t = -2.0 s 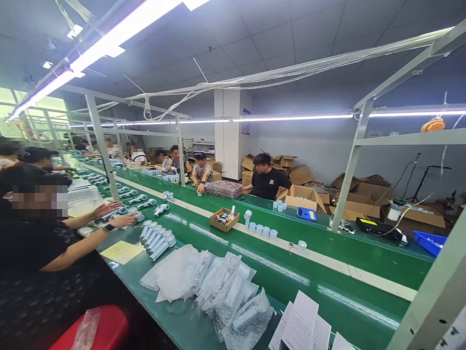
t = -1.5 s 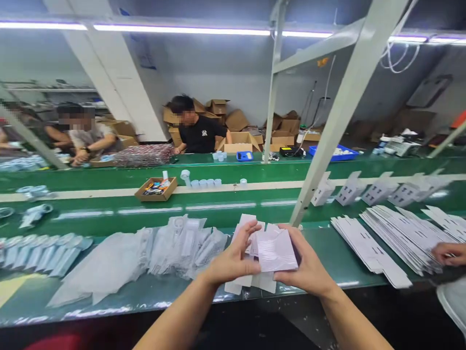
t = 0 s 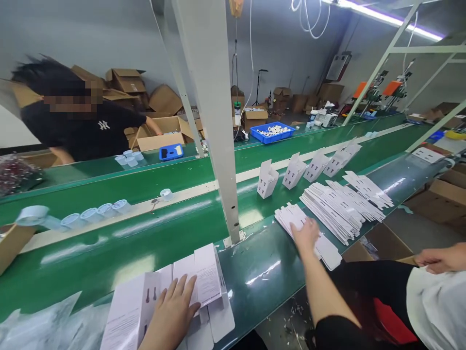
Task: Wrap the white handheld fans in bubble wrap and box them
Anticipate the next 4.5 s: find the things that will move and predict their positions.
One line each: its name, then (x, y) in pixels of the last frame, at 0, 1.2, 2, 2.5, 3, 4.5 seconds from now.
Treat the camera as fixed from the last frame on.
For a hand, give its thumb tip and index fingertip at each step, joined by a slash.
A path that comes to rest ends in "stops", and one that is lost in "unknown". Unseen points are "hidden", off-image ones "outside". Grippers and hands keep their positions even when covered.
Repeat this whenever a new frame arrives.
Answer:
stack of flat white box blanks: (306, 235) (281, 251) stops
white fan packaging box: hidden (277, 317) hidden hidden hidden outside
left hand: (189, 304)/(194, 281) (266, 282)/(266, 255) outside unknown
right hand: (288, 223)/(299, 220) (281, 291)/(288, 301) unknown

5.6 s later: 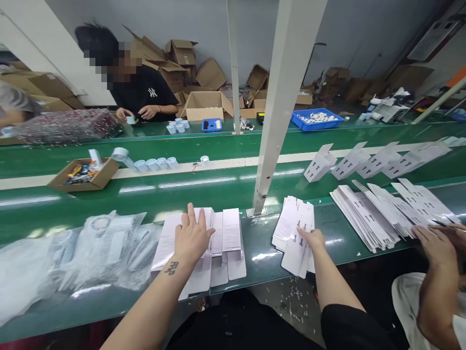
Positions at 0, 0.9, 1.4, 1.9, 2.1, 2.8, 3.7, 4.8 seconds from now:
white fan packaging box: hidden (308, 266) (193, 339) outside outside (136, 331) (179, 325) (246, 244)
left hand: (213, 227)/(203, 210) (240, 282)/(249, 269) (219, 321)/(211, 269) (173, 333)/(159, 324) outside outside/(152, 264) (191, 317)/(199, 257) (252, 242)/(232, 207)

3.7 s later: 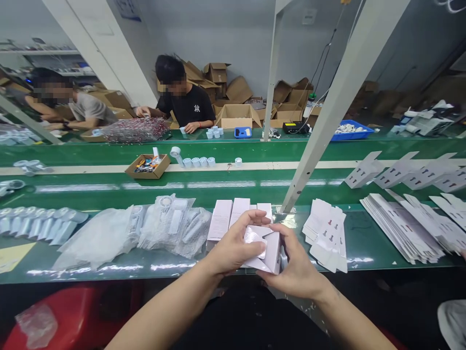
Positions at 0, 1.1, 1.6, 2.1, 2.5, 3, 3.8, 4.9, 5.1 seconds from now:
white fan packaging box: (262, 249) (289, 222) (264, 208) stops
white fan packaging box: hidden hidden (327, 239) (335, 234) (309, 281) (271, 279) (232, 263) (288, 261) (259, 217)
left hand: (269, 247)/(265, 216) (294, 221)/(275, 194) (275, 219)/(271, 204) (283, 236)/(285, 234) (301, 245)/(306, 230) (267, 252)/(253, 247) (235, 238)/(245, 222) (278, 289)/(279, 228) (266, 216)/(244, 192)
right hand: (261, 270)/(269, 227) (342, 216)/(340, 215) (332, 226)/(335, 227) (336, 213)/(340, 217) (312, 248)/(322, 257) (262, 284)/(264, 228) (215, 287)/(231, 249) (288, 270)/(302, 226) (341, 214)/(346, 222)

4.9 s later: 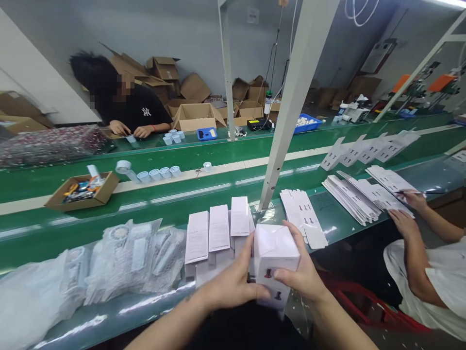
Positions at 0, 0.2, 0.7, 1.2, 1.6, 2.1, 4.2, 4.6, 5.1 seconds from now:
white fan packaging box: (275, 262) (239, 223) (209, 216) stops
white fan packaging box: hidden hidden (305, 220) (314, 242) (316, 251) (285, 229) (187, 219) (185, 223) (185, 223)
white fan packaging box: hidden hidden hidden hidden hidden hidden (306, 217) (307, 217) (313, 247)
left hand: (271, 298)/(261, 231) (246, 221)/(219, 201) (262, 214)/(250, 206) (311, 218)/(314, 203) (313, 230)/(302, 230) (280, 222)/(259, 202) (189, 210)/(175, 214) (223, 205)/(213, 203) (305, 225)/(301, 209)
right hand: (277, 275)/(282, 223) (310, 200)/(315, 205) (297, 208)/(306, 206) (308, 220)/(315, 222) (332, 242)/(285, 234) unknown

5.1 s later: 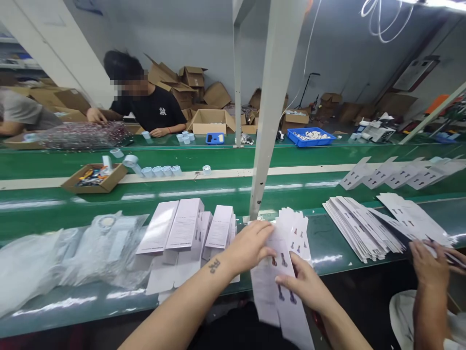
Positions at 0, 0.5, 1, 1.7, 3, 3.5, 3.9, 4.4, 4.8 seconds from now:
white fan packaging box: (280, 284) (241, 336) (205, 276) (215, 294) (220, 215) (210, 215) stops
white fan packaging box: hidden hidden hidden hidden (294, 247) (300, 245) (281, 301) (247, 327) (236, 347)
left hand: (275, 254)/(277, 235) (246, 310)/(232, 306) (195, 264)/(194, 235) (203, 278)/(216, 255) (233, 220)/(212, 200) (262, 243)/(263, 232) (267, 262)/(275, 238) (249, 294)/(244, 262) (232, 285)/(226, 275)

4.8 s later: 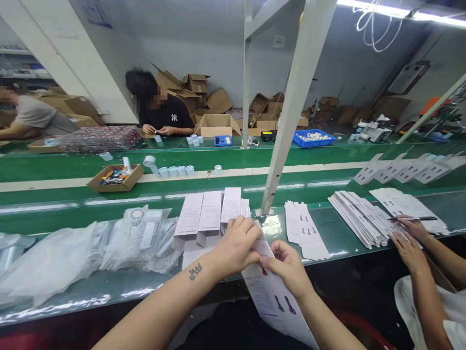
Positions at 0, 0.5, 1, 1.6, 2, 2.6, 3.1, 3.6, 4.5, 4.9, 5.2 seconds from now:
white fan packaging box: (273, 292) (274, 275) (254, 246) (267, 259) (267, 264) (274, 263) (285, 248) (222, 195) (216, 194) stops
white fan packaging box: hidden hidden hidden hidden hidden hidden hidden hidden (301, 268) (295, 278) (268, 250)
left hand: (263, 252)/(257, 244) (267, 249)/(256, 248) (251, 242)/(240, 206) (262, 246)/(263, 227) (275, 262)/(266, 237) (278, 264)/(274, 241) (287, 271)/(272, 220) (231, 191)/(211, 185) (297, 243)/(298, 231) (293, 259)/(288, 256) (264, 221)/(254, 203)
right hand: (262, 258)/(267, 257) (262, 288)/(260, 224) (248, 275)/(261, 234) (255, 274)/(277, 238) (262, 279)/(274, 238) (273, 282)/(276, 239) (287, 275)/(289, 223) unknown

